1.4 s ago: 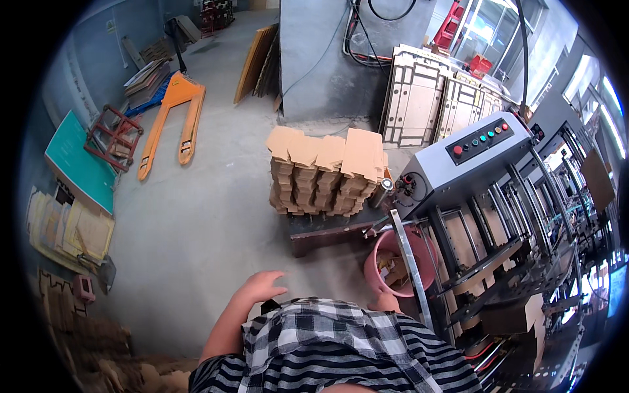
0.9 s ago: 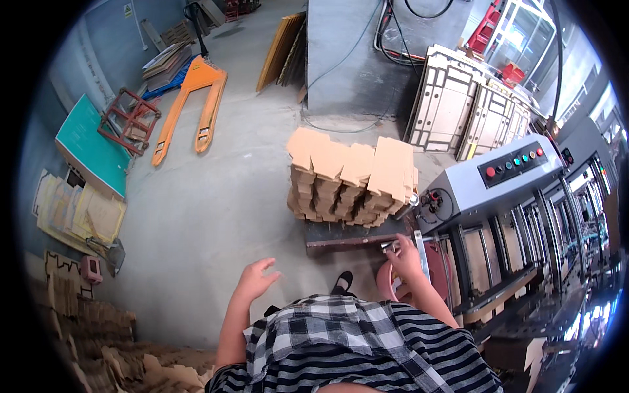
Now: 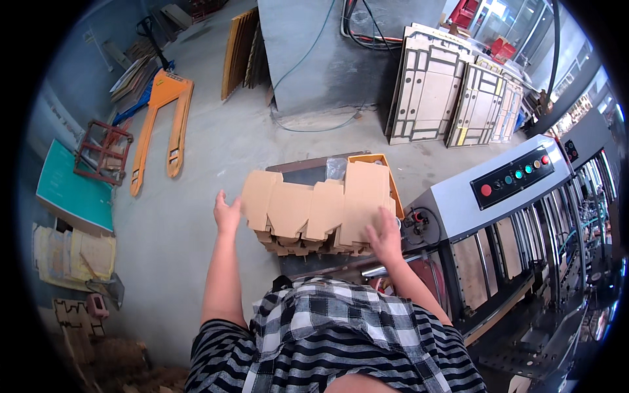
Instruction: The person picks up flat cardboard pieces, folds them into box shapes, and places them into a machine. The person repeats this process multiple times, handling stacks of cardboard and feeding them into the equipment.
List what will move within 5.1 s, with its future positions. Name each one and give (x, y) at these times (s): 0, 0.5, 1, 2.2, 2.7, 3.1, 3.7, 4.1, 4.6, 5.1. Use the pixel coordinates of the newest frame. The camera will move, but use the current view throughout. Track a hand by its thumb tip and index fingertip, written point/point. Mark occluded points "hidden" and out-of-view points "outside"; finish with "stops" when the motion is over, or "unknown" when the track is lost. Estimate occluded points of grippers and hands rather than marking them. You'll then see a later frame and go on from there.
left hand: (238, 196)/(222, 191) (262, 188)/(265, 188) (264, 192)/(266, 192) (252, 223)/(235, 176) (250, 224)/(233, 175) (247, 215)/(231, 159) (321, 222)/(314, 172) (318, 225)/(308, 178) (323, 223)/(312, 179) unknown
right hand: (367, 228)/(381, 207) (386, 208)/(385, 213) (386, 205)/(383, 212) (390, 235)/(389, 216) (389, 238)/(385, 224) (386, 237)/(384, 219) (389, 232)/(387, 208) (423, 200)/(428, 181) (353, 202)/(356, 195) (353, 204)/(356, 201)

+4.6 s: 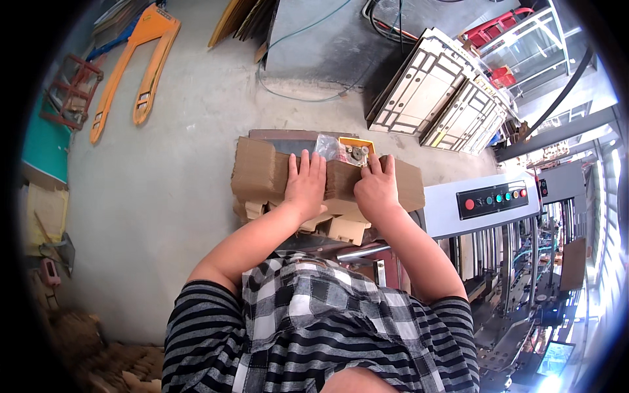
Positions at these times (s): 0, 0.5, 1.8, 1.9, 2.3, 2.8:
right hand: (364, 193)/(365, 186) (363, 195)/(363, 191) (422, 179)/(420, 171) (410, 177)/(408, 173) (441, 197)/(443, 198) (375, 198)/(372, 193)

